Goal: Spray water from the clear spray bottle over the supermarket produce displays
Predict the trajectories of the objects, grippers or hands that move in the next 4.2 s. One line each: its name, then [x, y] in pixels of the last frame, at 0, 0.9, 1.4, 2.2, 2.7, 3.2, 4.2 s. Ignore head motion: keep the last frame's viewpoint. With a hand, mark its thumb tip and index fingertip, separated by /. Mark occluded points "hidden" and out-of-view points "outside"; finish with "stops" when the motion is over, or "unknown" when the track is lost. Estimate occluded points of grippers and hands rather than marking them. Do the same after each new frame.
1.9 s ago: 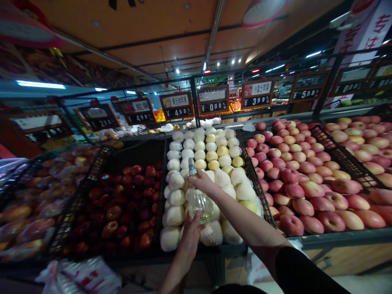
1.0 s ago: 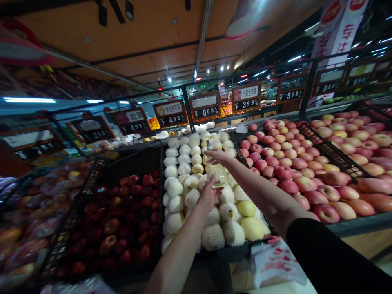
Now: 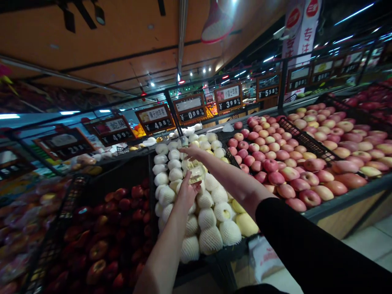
clear spray bottle: [194, 169] [192, 222] [191, 250] [241, 239] [198, 265] [206, 271] [232, 254]
left hand: [189, 171]/[195, 171] [196, 235]/[195, 228] [199, 267]/[194, 255] [247, 267]/[242, 241] [213, 287]/[208, 267] outside/[213, 275] [243, 285]/[235, 259]

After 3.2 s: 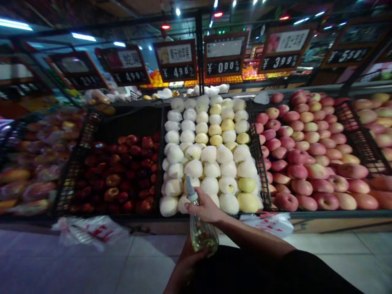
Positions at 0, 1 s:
clear spray bottle: [200, 227] [228, 222]
left hand: [205, 248]/[205, 230] [231, 249]/[228, 225]
right hand: [185, 206]/[187, 195] [218, 197]/[220, 189]

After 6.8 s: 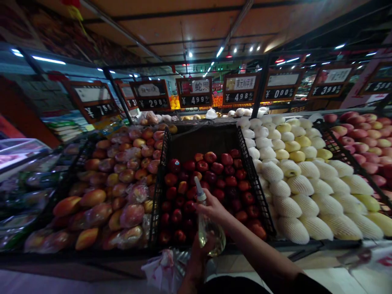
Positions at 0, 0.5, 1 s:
clear spray bottle: [209, 226] [189, 225] [252, 225]
left hand: [220, 235]/[215, 227] [191, 232]/[187, 226] [254, 236]/[246, 222]
right hand: [195, 206]/[195, 197] [173, 209]/[174, 196] [249, 196]/[250, 193]

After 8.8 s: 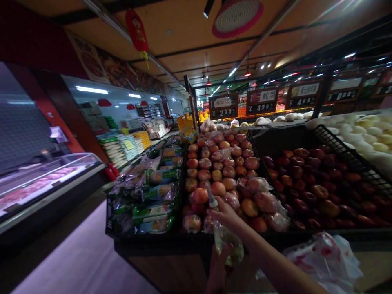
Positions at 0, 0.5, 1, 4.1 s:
clear spray bottle: [225, 234] [221, 226] [263, 223] [240, 187]
left hand: [224, 243]/[223, 234] [222, 234]/[220, 226] [262, 228]/[259, 219] [243, 193]/[238, 189]

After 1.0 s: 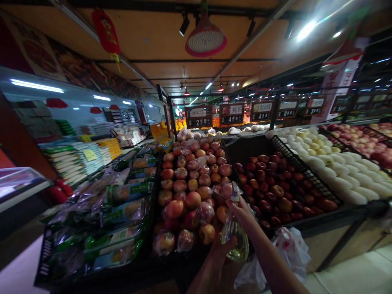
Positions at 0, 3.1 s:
clear spray bottle: [235, 230] [213, 197]
left hand: [233, 237]/[231, 227] [216, 203]/[212, 198]

